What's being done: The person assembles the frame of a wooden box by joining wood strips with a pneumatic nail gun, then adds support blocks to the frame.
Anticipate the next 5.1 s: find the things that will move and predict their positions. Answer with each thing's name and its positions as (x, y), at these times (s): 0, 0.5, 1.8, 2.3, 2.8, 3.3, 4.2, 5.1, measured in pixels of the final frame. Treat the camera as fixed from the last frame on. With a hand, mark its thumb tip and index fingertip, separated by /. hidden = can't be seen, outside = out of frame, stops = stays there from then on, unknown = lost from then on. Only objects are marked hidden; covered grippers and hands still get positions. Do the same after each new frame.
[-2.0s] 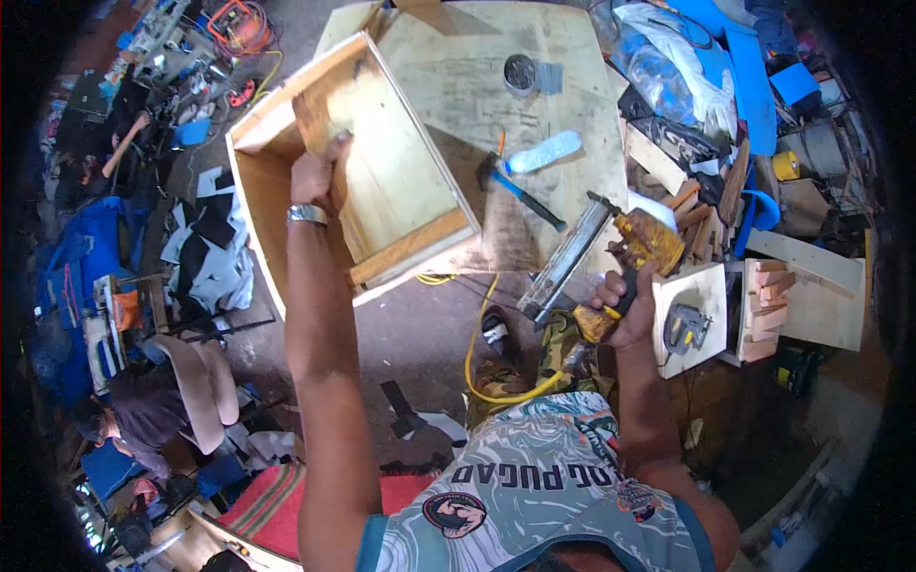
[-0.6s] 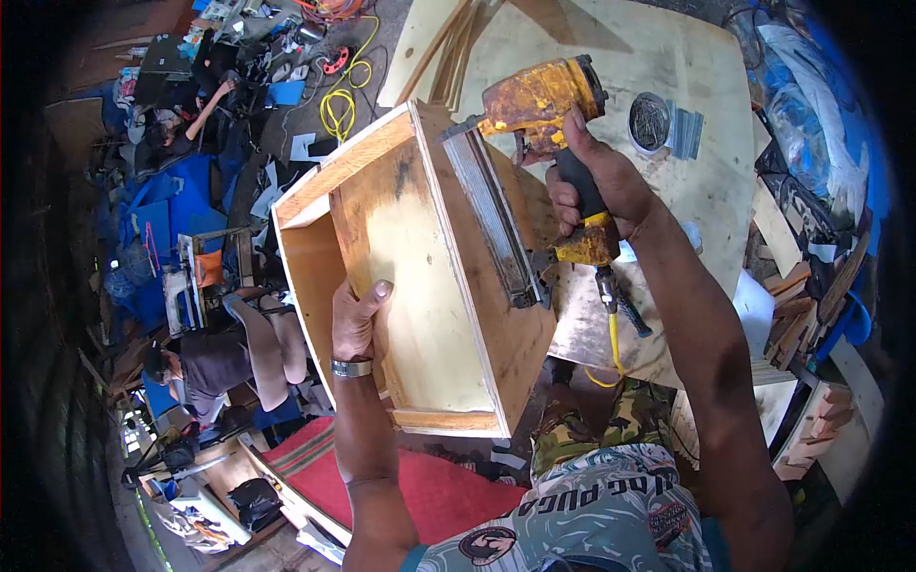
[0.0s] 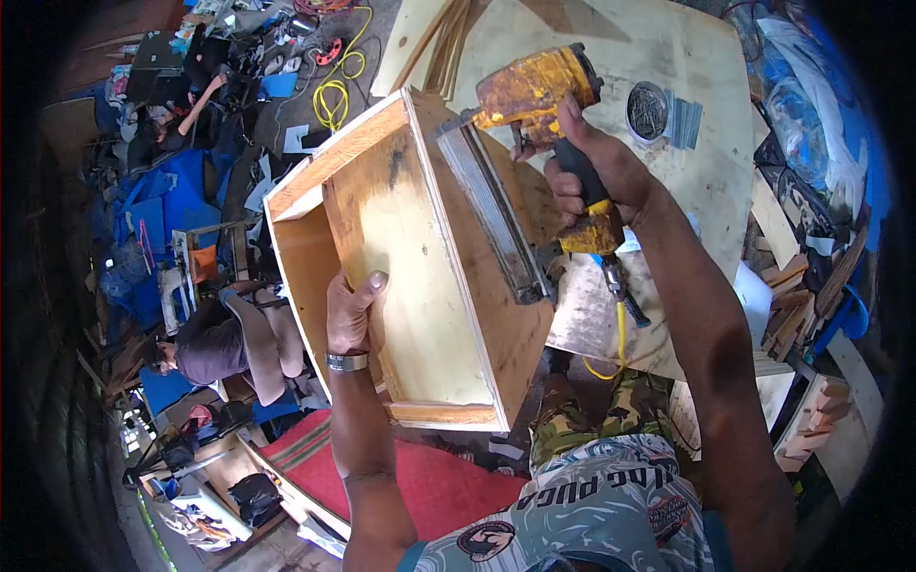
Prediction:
open plywood box frame: (409, 263) (408, 263) (401, 269) (401, 272) (397, 305) (407, 318) stops
yellow pneumatic nail gun: (532, 143) (541, 160) (552, 208) (558, 224) (599, 342) (602, 415) (594, 413) (592, 389)
left hand: (380, 275)/(378, 251) (381, 275)/(382, 252) (381, 274)/(380, 247) (381, 274)/(381, 249) (421, 359)/(383, 338) (405, 359)/(379, 352) (398, 375)/(378, 356) (365, 393)/(378, 355)
right hand: (566, 101)/(521, 154) (579, 125)/(535, 181) (592, 180)/(567, 228) (600, 191)/(571, 254) (648, 318)/(627, 378) (651, 409)/(621, 447) (635, 412)/(618, 438) (634, 381)/(604, 401)

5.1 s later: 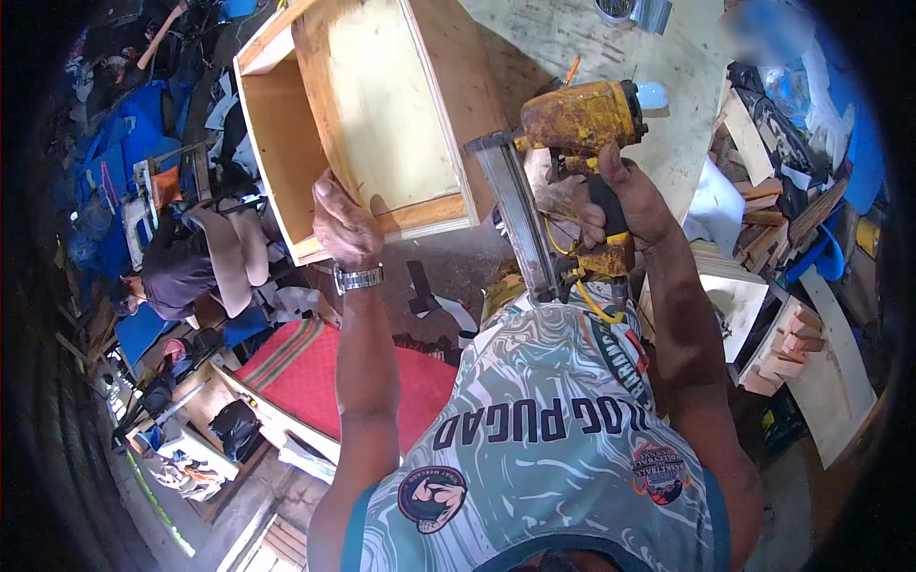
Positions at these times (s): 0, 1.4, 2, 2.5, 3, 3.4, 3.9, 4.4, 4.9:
open plywood box frame: (366, 117) (363, 107) (361, 106) (357, 106) (328, 121) (344, 105) (339, 115) (349, 114) (354, 110)
yellow pneumatic nail gun: (564, 164) (542, 101) (535, 78) (531, 59) outside (264, 46) (246, 45) (252, 46) (249, 53)
left hand: (318, 183)/(335, 168) (321, 184)/(335, 174) (321, 184)/(338, 175) (320, 182)/(332, 177) (304, 75)/(327, 89) (339, 63)/(349, 50) (331, 71)/(325, 49) (342, 65)/(336, 43) (348, 59)/(340, 38)
right hand: (607, 144)/(578, 189) (587, 74)/(569, 132) (578, 50)/(554, 101) (567, 31)/(529, 72) outside (261, 20)/(244, 40) (229, 19)/(235, 49) (229, 21)/(239, 45) (228, 29)/(236, 51)

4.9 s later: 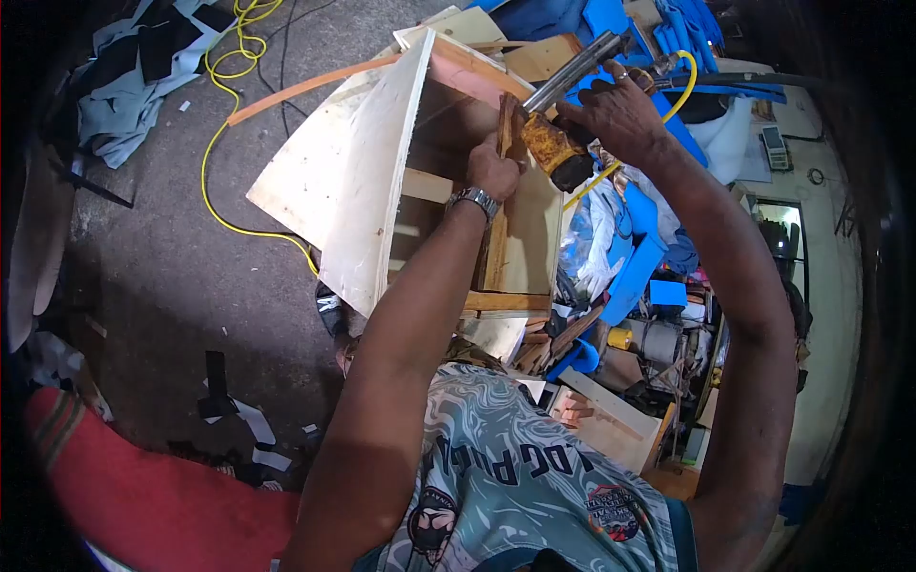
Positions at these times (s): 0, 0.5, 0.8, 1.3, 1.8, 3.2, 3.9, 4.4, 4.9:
yellow pneumatic nail gun: (565, 123) (564, 124) (565, 121) (564, 122) (563, 124) (575, 128) (589, 139) (583, 136) (608, 150)
right hand: (596, 113)/(558, 103) (599, 117)/(557, 101) (598, 113)/(556, 100) (599, 114)/(559, 100) (600, 114)/(556, 100) (605, 122)/(565, 106) (620, 140)/(583, 118) (610, 132)/(579, 120) (638, 156)/(605, 137)

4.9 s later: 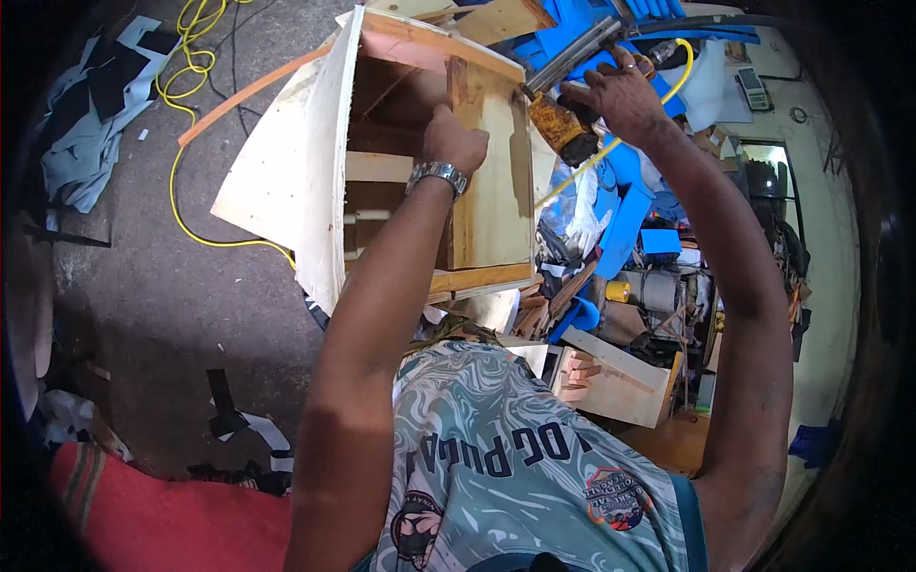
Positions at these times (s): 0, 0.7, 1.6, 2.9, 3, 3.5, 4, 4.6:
open plywood box frame: (418, 160) (420, 163) (421, 162) (419, 163) (419, 163) (422, 162) (438, 164) (472, 186)
yellow pneumatic nail gun: (572, 100) (566, 97) (556, 96) (550, 86) (550, 85) (556, 108) (611, 270) (607, 309)
left hand: (478, 135)/(454, 118) (479, 137)/(451, 121) (479, 138)/(453, 122) (485, 136)/(455, 124) (486, 135)/(456, 122) (480, 129)/(454, 121) (482, 117)/(463, 119) (483, 211)/(464, 218)
right hand: (606, 102)/(567, 86) (593, 95)/(559, 81) (589, 95)/(549, 76) (581, 77)/(532, 65) (584, 82)/(535, 68) (594, 105)/(551, 85) (628, 285)/(629, 254) (610, 328)/(625, 307)

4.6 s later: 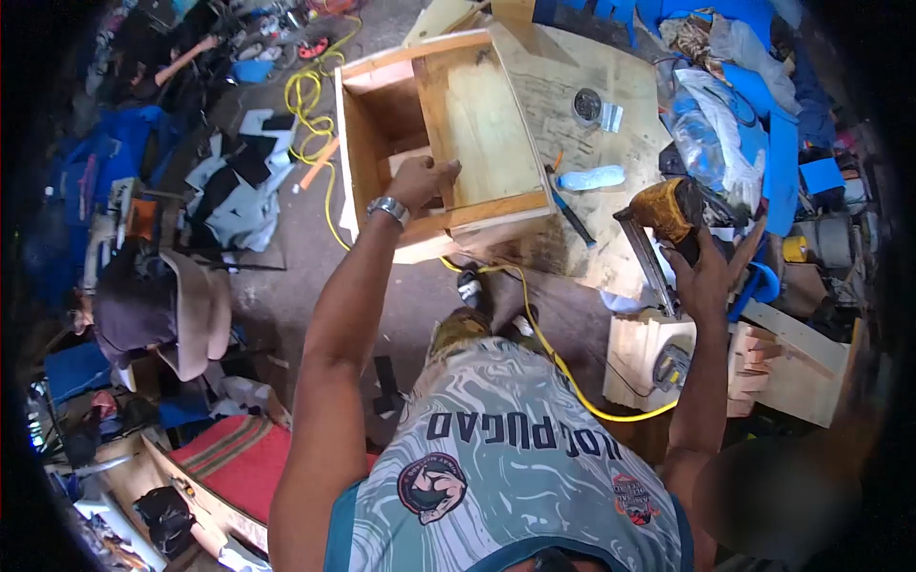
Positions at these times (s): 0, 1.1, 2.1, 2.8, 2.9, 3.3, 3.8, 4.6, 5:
open plywood box frame: (441, 143) (416, 139) (423, 143) (414, 137) (412, 136) (410, 134) (414, 135) (413, 134) (423, 138)
yellow pneumatic nail gun: (663, 226) (467, 143) (438, 141) (461, 142) (454, 142) (445, 146) (457, 148) (465, 150) (477, 145)
left hand: (457, 158)/(454, 170) (449, 121)/(458, 144) (462, 139)/(470, 142) (457, 141)/(460, 160) (455, 142)/(458, 162) (455, 140)/(455, 161) (456, 144)/(460, 160) (454, 143)/(459, 160) (463, 152)/(466, 165)
right hand: (672, 251)/(690, 219) (463, 166)/(505, 118) (442, 160)/(470, 131) (471, 148)/(497, 123) (466, 148)/(491, 126) (458, 151)/(478, 138) (457, 164)/(491, 139) (475, 156)/(501, 139) (480, 155)/(513, 135)

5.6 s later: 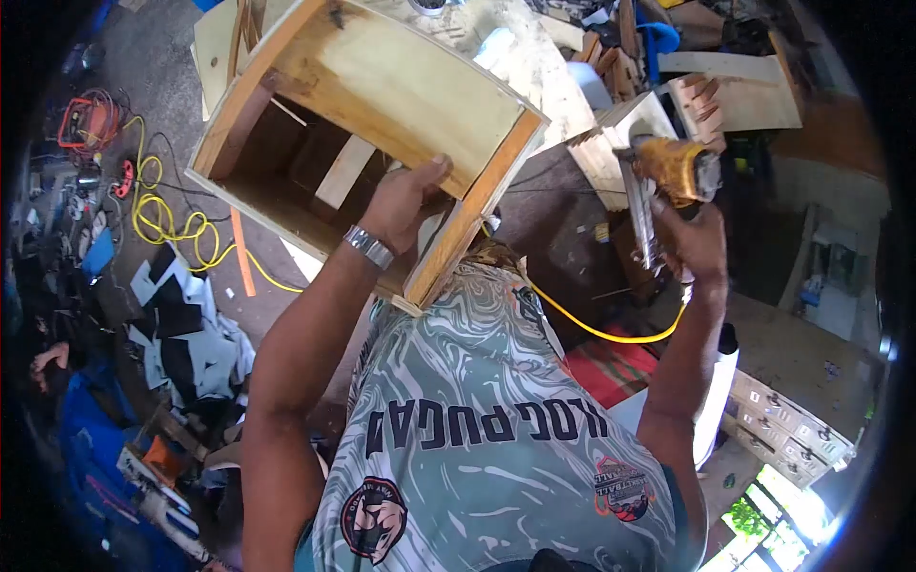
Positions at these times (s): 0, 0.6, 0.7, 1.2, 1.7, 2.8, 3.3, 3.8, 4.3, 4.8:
open plywood box frame: (365, 143) (380, 149) (379, 143) (372, 147) (363, 149) (357, 140) (355, 142) (350, 149) (351, 144) (342, 160)
yellow pneumatic nail gun: (667, 186) (582, 261) (579, 264) (577, 293) (687, 137) (531, 97) (520, 103) (510, 115) (510, 121) (492, 140)
left hand: (441, 154)/(452, 164) (432, 172)/(427, 187) (437, 171)/(432, 187) (438, 170)/(427, 171) (406, 113)/(413, 115) (422, 109)/(425, 120) (422, 108)/(424, 118) (419, 110)/(420, 126) (422, 108)/(421, 117) (416, 112)/(416, 124)
right hand: (658, 204)/(667, 199) (574, 269)/(581, 266) (572, 271)/(579, 275) (566, 304)/(571, 296) (697, 168)/(709, 145) (553, 105)/(573, 61) (544, 110)/(564, 77) (531, 128)/(557, 85) (529, 140)/(558, 95) (508, 154)/(524, 93)

